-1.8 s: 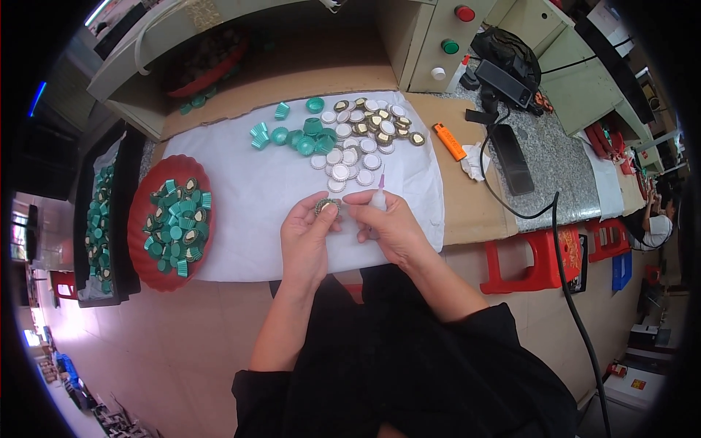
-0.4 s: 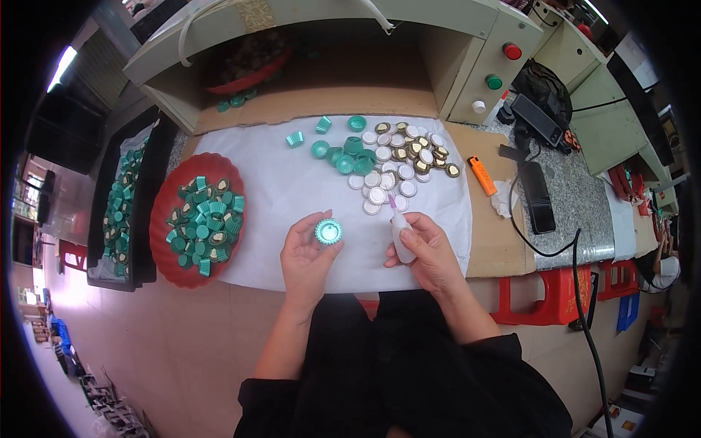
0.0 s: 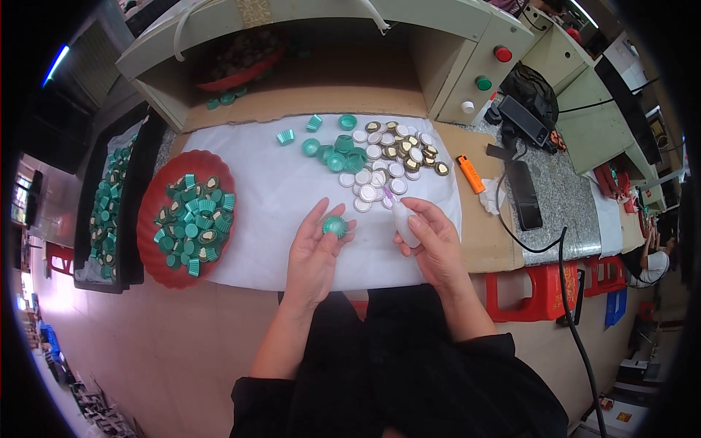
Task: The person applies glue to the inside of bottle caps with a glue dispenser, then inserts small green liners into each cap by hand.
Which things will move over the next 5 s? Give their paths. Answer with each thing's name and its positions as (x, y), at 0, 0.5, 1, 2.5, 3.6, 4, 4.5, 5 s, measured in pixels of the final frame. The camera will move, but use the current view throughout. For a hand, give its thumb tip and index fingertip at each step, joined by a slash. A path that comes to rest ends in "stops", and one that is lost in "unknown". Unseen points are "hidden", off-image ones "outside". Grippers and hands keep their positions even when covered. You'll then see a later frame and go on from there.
translucent glue bottle with purple nozzle: (404, 222) (408, 214) (419, 201) (391, 234) (397, 222) (430, 198) (470, 173) (456, 180)
green fluted cap: (334, 227) (349, 225) (355, 222) (347, 225) (350, 231) (349, 229) (350, 231) (354, 232)
left hand: (338, 236)/(333, 209) (338, 228)/(338, 207) (337, 219)/(350, 208) (331, 224)/(350, 213) (336, 225)/(358, 218) (332, 225)/(354, 217) (330, 226)/(352, 219) (335, 229)/(354, 220)
right hand: (413, 223)/(405, 206) (417, 216)/(409, 201) (435, 200)/(429, 190) (379, 244)/(397, 223) (386, 227)/(398, 213) (432, 205)/(430, 186) (456, 175)/(458, 170) (436, 191)/(444, 177)

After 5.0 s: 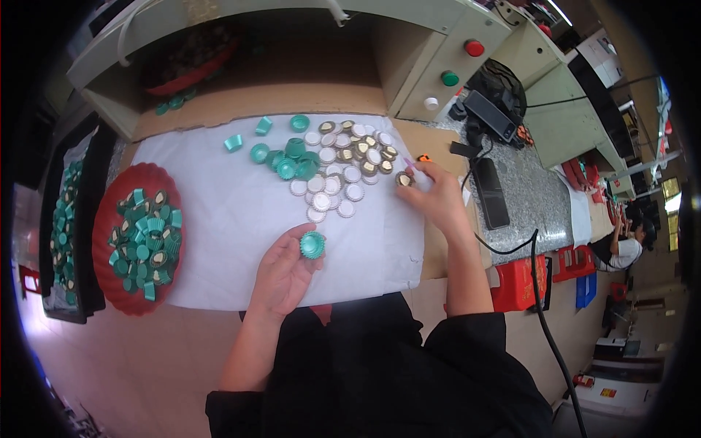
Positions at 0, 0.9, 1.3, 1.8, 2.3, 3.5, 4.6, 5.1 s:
translucent glue bottle with purple nozzle: (423, 181) (365, 251) (361, 252) (359, 253) (355, 252) (351, 237) (349, 237) (358, 235)
round dark insert with gold emblem: (404, 180) (332, 247) (328, 248) (329, 248) (328, 247) (315, 235) stops
left hand: (293, 240)/(313, 228) (307, 245)/(323, 229) (306, 243)/(322, 231) (310, 246)/(325, 233) (315, 246)/(328, 235) (313, 238)/(314, 223) (297, 234)/(303, 220) (302, 236)/(312, 217)
right hand: (401, 194)/(410, 177) (339, 262)/(339, 236) (335, 262)/(336, 237) (334, 263)/(334, 238) (339, 262)/(333, 242) (325, 237)/(323, 228) (325, 241)/(320, 228) (337, 239)/(331, 232)

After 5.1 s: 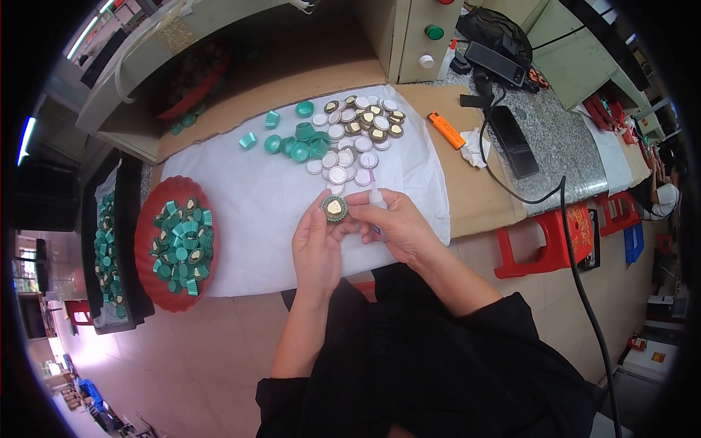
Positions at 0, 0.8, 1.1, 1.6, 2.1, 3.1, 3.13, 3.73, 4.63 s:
translucent glue bottle with purple nozzle: (377, 201) (383, 206) (385, 201) (387, 193) (371, 209) (372, 206) (372, 206) (373, 202) (412, 164)
green fluted cap: (289, 146) (286, 148) (289, 176) (320, 216) (327, 212) (329, 212) stops
left hand: (323, 211)/(331, 193) (282, 168)/(279, 138) (292, 189)/(283, 169) (305, 224)/(316, 200) (308, 217)/(325, 200) (314, 217)/(324, 200) (314, 217)/(323, 199) (315, 217)/(332, 200) (315, 218)/(331, 202)
right hand: (356, 209)/(351, 204) (384, 195)/(370, 195) (386, 200)/(373, 188) (383, 201)/(381, 179) (364, 220)/(374, 194) (361, 217)/(370, 192) (361, 217)/(370, 192) (360, 210)/(368, 194) (400, 178)/(403, 158)

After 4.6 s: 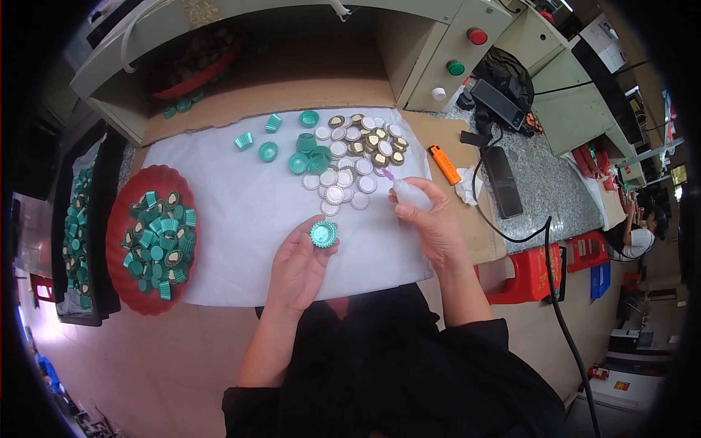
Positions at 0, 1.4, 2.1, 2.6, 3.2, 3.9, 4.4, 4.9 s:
translucent glue bottle with purple nozzle: (411, 195) (399, 204) (378, 249) (377, 248) (372, 248) (360, 249) (371, 229) (365, 231)
green fluted cap: (323, 233) (329, 239) (336, 243) (338, 244) (337, 245) (328, 241) (328, 231) (329, 231)
round dark insert with gold emblem: hidden (382, 207) (348, 243) (345, 245) (342, 245) (331, 243) (330, 234) (330, 234)
left hand: (304, 236)/(321, 220) (318, 246)/(325, 226) (321, 248)/(331, 226) (321, 246)/(334, 228) (325, 249)/(335, 230) (335, 246)/(336, 231) (332, 237)/(332, 222) (326, 233)/(323, 225)
right hand: (398, 207)/(401, 187) (386, 220)/(391, 198) (352, 258)/(351, 231) (348, 261)/(348, 233) (344, 260)/(345, 234) (345, 258)/(339, 235) (342, 234)/(340, 228) (339, 233)/(336, 224)

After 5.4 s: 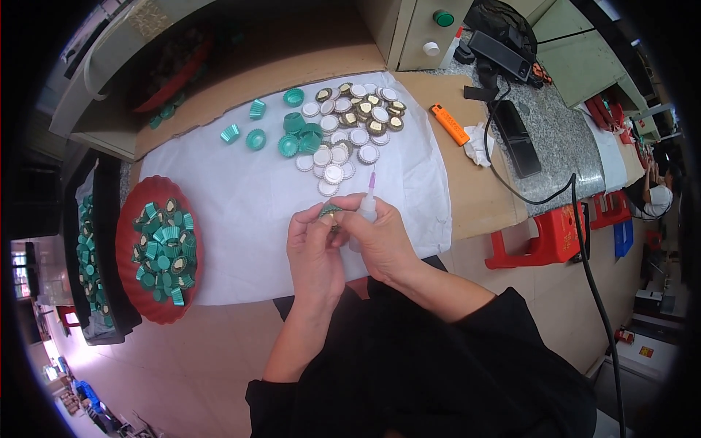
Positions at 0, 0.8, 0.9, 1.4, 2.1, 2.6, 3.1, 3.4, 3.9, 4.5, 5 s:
translucent glue bottle with purple nozzle: (367, 209) (372, 207) (377, 207) (375, 206) (360, 223) (372, 220) (373, 230) (362, 217) (378, 203) (397, 192) (400, 202)
green fluted cap: (330, 214) (328, 208) (330, 209) (327, 216) (296, 236) (151, 257) hidden hidden hidden hidden hidden
green fluted cap: (289, 146) (289, 146) (289, 146) (289, 146) (289, 146) (289, 146) (288, 147) (292, 208) (308, 235) (320, 229) (313, 215)
round dark insert with gold emblem: (331, 217) (329, 208) (331, 208) (328, 217) (294, 241) hidden hidden hidden hidden hidden hidden
left hand: (325, 218)/(321, 210) (322, 219)/(325, 197) (321, 219)/(325, 198) (330, 214)/(325, 203) (304, 236)/(299, 215) (165, 257)/(154, 254) (294, 163)/(278, 142) (298, 223)/(289, 193) (288, 239)/(309, 216) (316, 245)/(314, 212) (299, 218)/(312, 198)
right hand: (339, 215)/(336, 206) (349, 208)/(345, 202) (353, 208)/(348, 204) (349, 217)/(346, 212) (337, 236)/(331, 225) (349, 231)/(346, 225) (362, 213)/(357, 213) (365, 213)/(351, 200) (376, 215)/(376, 189) (404, 197)/(398, 175) (390, 213)/(397, 187)

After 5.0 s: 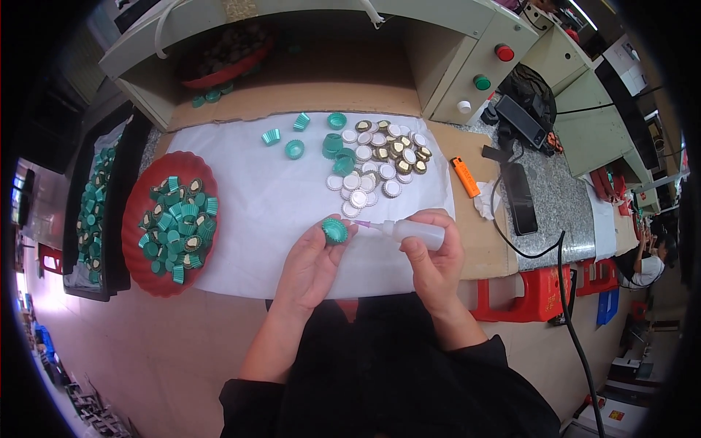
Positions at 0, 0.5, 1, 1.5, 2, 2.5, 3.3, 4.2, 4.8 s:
translucent glue bottle with purple nozzle: (416, 233) (385, 251) (379, 249) (378, 246) (379, 246) (386, 240) (389, 225) (429, 200) (429, 195)
green fluted cap: (334, 230) (334, 232) (335, 232) (334, 232) (334, 232) (337, 232) (338, 237) (340, 240) (342, 242)
right hand: (406, 241)/(416, 221) (374, 262)/(393, 239) (365, 260)/(383, 238) (364, 258)/(381, 237) (364, 258)/(382, 235) (376, 250)/(390, 229) (379, 227)/(386, 215) (425, 202)/(427, 187) (412, 199)/(411, 189)

